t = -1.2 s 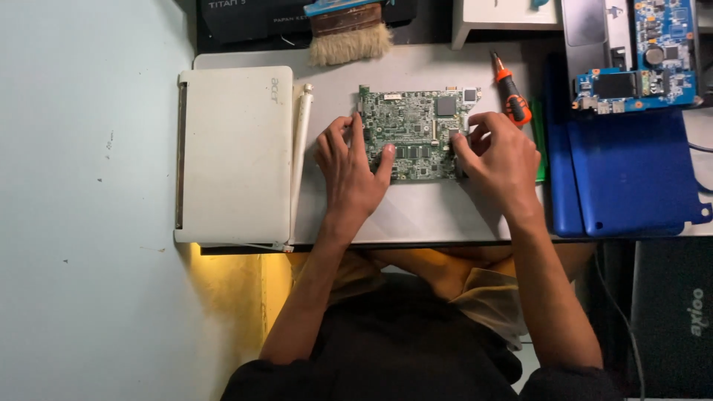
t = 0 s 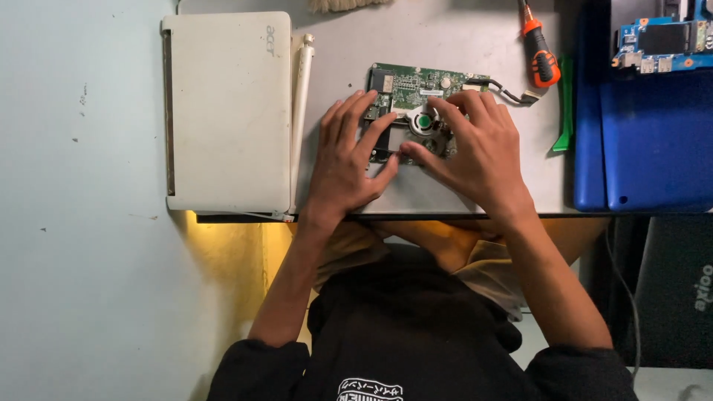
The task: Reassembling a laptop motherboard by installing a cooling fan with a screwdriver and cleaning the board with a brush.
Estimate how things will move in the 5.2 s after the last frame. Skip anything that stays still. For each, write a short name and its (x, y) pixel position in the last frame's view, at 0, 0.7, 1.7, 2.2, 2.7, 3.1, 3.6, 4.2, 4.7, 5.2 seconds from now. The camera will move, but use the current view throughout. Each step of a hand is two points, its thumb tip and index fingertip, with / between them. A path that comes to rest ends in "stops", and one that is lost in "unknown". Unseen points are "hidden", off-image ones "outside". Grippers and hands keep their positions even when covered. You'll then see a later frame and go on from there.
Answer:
green laptop motherboard: (430, 119) (426, 116) (429, 119) (432, 118) (432, 118) (432, 117) (429, 117) (425, 105) stops
small silver cooling fan with green center: (423, 121) (430, 145) (435, 146) (437, 146) (437, 145) (434, 145) (433, 145) (437, 130) stops
left hand: (400, 151)/(395, 115) (405, 153)/(396, 120) (425, 154)/(425, 123) (433, 153)/(432, 123) (433, 159)/(432, 122) (430, 155)/(430, 124) (427, 152)/(427, 124) (431, 143)/(425, 112) stops
right hand: (414, 136)/(434, 105) (426, 157)/(422, 129) (445, 155)/(444, 128) (443, 155)/(447, 126) (441, 153)/(448, 127) (438, 153)/(446, 127) (433, 158)/(441, 128) (500, 150)/(501, 144) unknown

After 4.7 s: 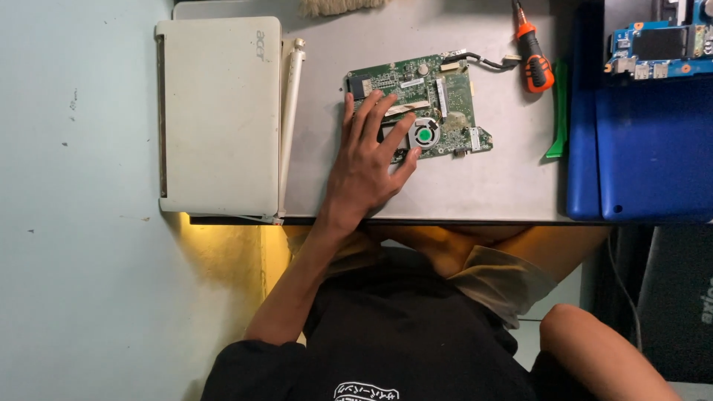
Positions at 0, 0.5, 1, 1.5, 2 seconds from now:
left hand: (418, 147)/(414, 116) (420, 146)/(416, 116) (420, 155)/(421, 122) (418, 160)/(425, 122) (398, 131)/(356, 90)

